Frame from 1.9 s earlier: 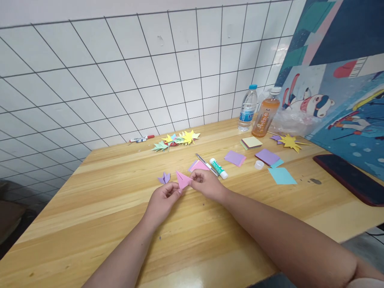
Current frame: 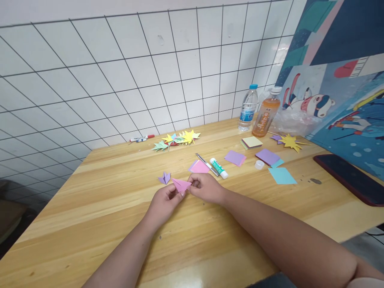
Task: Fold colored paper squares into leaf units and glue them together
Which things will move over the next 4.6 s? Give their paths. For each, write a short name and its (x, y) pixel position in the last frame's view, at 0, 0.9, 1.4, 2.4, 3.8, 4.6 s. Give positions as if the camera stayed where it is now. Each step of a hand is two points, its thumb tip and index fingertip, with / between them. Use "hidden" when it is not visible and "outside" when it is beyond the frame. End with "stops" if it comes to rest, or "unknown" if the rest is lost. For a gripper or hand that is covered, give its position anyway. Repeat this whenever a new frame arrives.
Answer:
folded pink paper leaf: (181, 186) (181, 185) (181, 185) (185, 176) (186, 191) (183, 192)
left hand: (187, 193)/(188, 190) (186, 192)/(186, 190) (185, 190)/(186, 194) (184, 190)/(184, 194) (187, 192)/(186, 198) (180, 185)/(180, 190)
right hand: (189, 189)/(188, 189) (190, 182)/(191, 183) (187, 185)/(188, 187) (191, 176)/(193, 178) (188, 185)/(187, 187) (187, 187)/(188, 189)

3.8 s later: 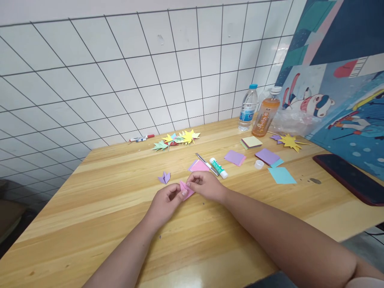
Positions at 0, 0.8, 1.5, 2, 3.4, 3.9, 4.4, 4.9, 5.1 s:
left hand: (187, 191)/(185, 197) (179, 185)/(180, 190) (185, 191)/(184, 193) (184, 189)/(184, 191) (180, 186)/(180, 188) (184, 187)/(184, 191) stops

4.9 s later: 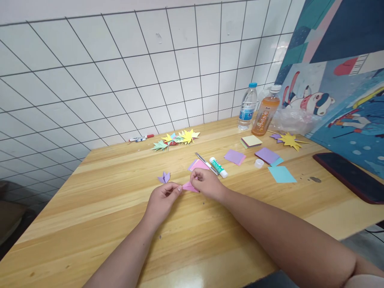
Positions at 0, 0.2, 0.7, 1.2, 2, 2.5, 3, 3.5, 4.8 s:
right hand: (193, 181)/(193, 183) (193, 180)/(192, 182) (190, 187)/(189, 188) (188, 187)/(188, 188) (191, 184)/(190, 185) (195, 181)/(194, 182) (190, 193)/(189, 194) (188, 190)/(189, 190) (193, 180)/(189, 183)

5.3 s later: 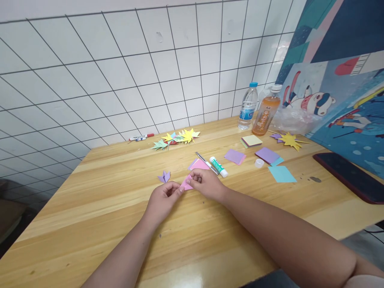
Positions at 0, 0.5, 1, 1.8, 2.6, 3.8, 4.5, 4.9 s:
left hand: (185, 189)/(184, 191) (180, 185)/(181, 189) (185, 188)/(185, 187) (185, 191)/(188, 194) (184, 189)/(186, 192) (181, 187)/(183, 189) (182, 185)/(181, 181) (185, 191)/(187, 192)
right hand: (187, 182)/(191, 183) (187, 189)/(180, 187) (189, 185)/(186, 185) (191, 186)/(191, 185) (192, 184)/(188, 180) (192, 180)/(192, 180) (191, 180)/(191, 181) (188, 190)/(187, 189)

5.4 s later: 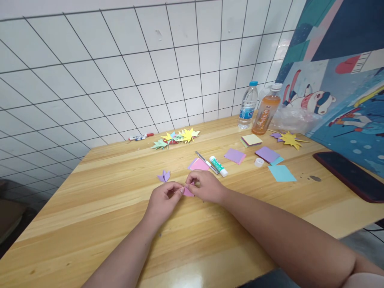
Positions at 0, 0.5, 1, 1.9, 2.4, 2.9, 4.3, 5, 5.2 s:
folded pink paper leaf: (188, 192) (188, 191) (187, 189) (187, 194) (188, 191) (187, 188) (180, 179) (183, 188) (186, 190)
left hand: (184, 189)/(185, 191) (183, 188)/(183, 192) (182, 187)/(182, 191) (184, 189)/(185, 191) (182, 187)/(183, 190) (181, 185)/(182, 189) (181, 184)/(176, 171) (185, 187)/(184, 188) (185, 189)/(185, 190)
right hand: (189, 186)/(188, 186) (191, 184)/(189, 185) (191, 183)/(190, 183) (190, 188)/(188, 188) (193, 184)/(190, 184) (193, 181)/(191, 181) (188, 174)/(187, 183) (184, 189)/(187, 192) (187, 184)/(188, 186)

